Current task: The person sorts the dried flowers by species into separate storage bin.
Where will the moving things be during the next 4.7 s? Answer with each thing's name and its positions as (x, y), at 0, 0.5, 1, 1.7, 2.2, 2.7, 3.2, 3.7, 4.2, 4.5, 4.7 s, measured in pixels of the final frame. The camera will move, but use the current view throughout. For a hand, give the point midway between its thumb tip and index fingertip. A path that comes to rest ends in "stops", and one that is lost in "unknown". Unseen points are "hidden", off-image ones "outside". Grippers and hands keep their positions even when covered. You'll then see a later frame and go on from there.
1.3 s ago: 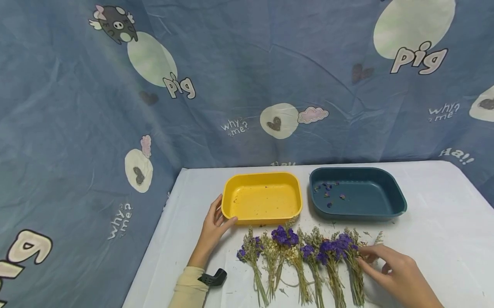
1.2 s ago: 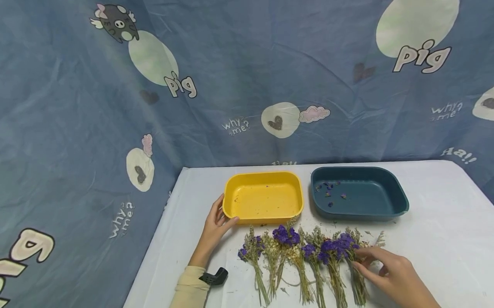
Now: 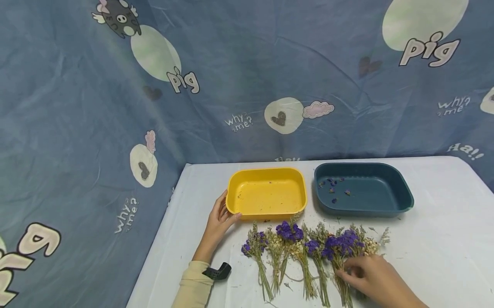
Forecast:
purple dried flower bunch: (337, 260) (337, 260) (337, 259) (333, 246) (320, 235) (303, 219) (290, 204) (282, 189) (269, 189) (262, 192) (261, 194)
right hand: (329, 275) (332, 276) (333, 273) (325, 258) (312, 244) (298, 228) (286, 209) (276, 195) (264, 194) (258, 197) (257, 198)

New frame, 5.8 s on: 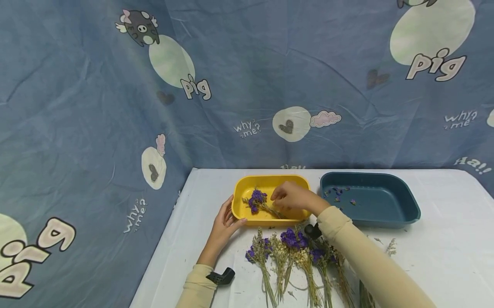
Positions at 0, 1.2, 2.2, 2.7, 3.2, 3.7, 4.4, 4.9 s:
purple dried flower bunch with green sprigs: (323, 269) (323, 269) (323, 269) (323, 269) (323, 268) (325, 266) (321, 259) (316, 247)
right hand: (265, 201) (295, 219) (315, 257) (318, 272) (316, 280) (322, 274) (317, 269) (313, 255)

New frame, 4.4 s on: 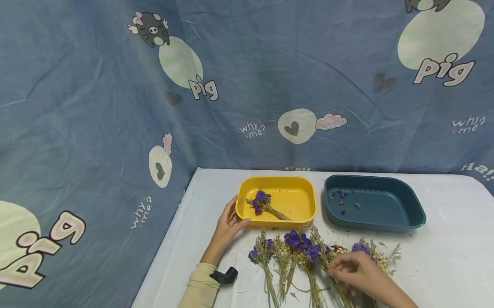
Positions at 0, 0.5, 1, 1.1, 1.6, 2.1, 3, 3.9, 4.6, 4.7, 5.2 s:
purple dried flower bunch with green sprigs: (324, 261) (320, 249) (316, 230) (314, 227) (308, 212) (301, 200) (278, 195) (277, 202) stops
right hand: (320, 271) (317, 257) (313, 235) (311, 232) (303, 217) (296, 205) (274, 198) (278, 206) stops

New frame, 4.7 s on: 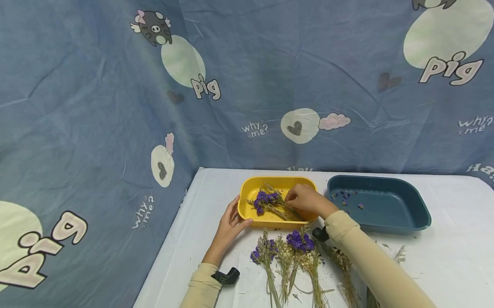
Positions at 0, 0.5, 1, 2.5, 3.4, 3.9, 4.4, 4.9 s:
right hand: (277, 203) (280, 203) (285, 210) (290, 267) (289, 268) (292, 270) (295, 274) (293, 264)

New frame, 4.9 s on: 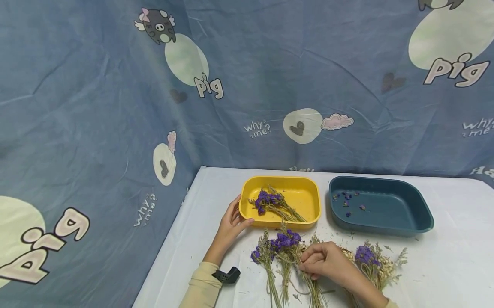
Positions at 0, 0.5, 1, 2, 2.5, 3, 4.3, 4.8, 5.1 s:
purple dried flower bunch: (294, 252) (293, 250) (296, 236) (297, 199) (290, 194) (286, 197) (288, 200) stops
right hand: (294, 265) (295, 261) (298, 246) (295, 206) (289, 199) (287, 200) (284, 203) stops

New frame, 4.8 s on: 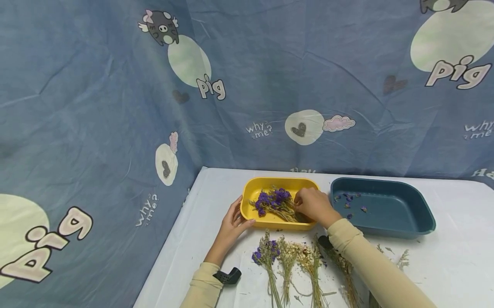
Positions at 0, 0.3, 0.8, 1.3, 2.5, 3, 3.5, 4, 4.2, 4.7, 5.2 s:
right hand: (286, 206) (287, 206) (286, 201) (297, 194) (272, 246) (261, 264) (260, 274) (266, 272) (267, 271) (263, 269) (265, 265)

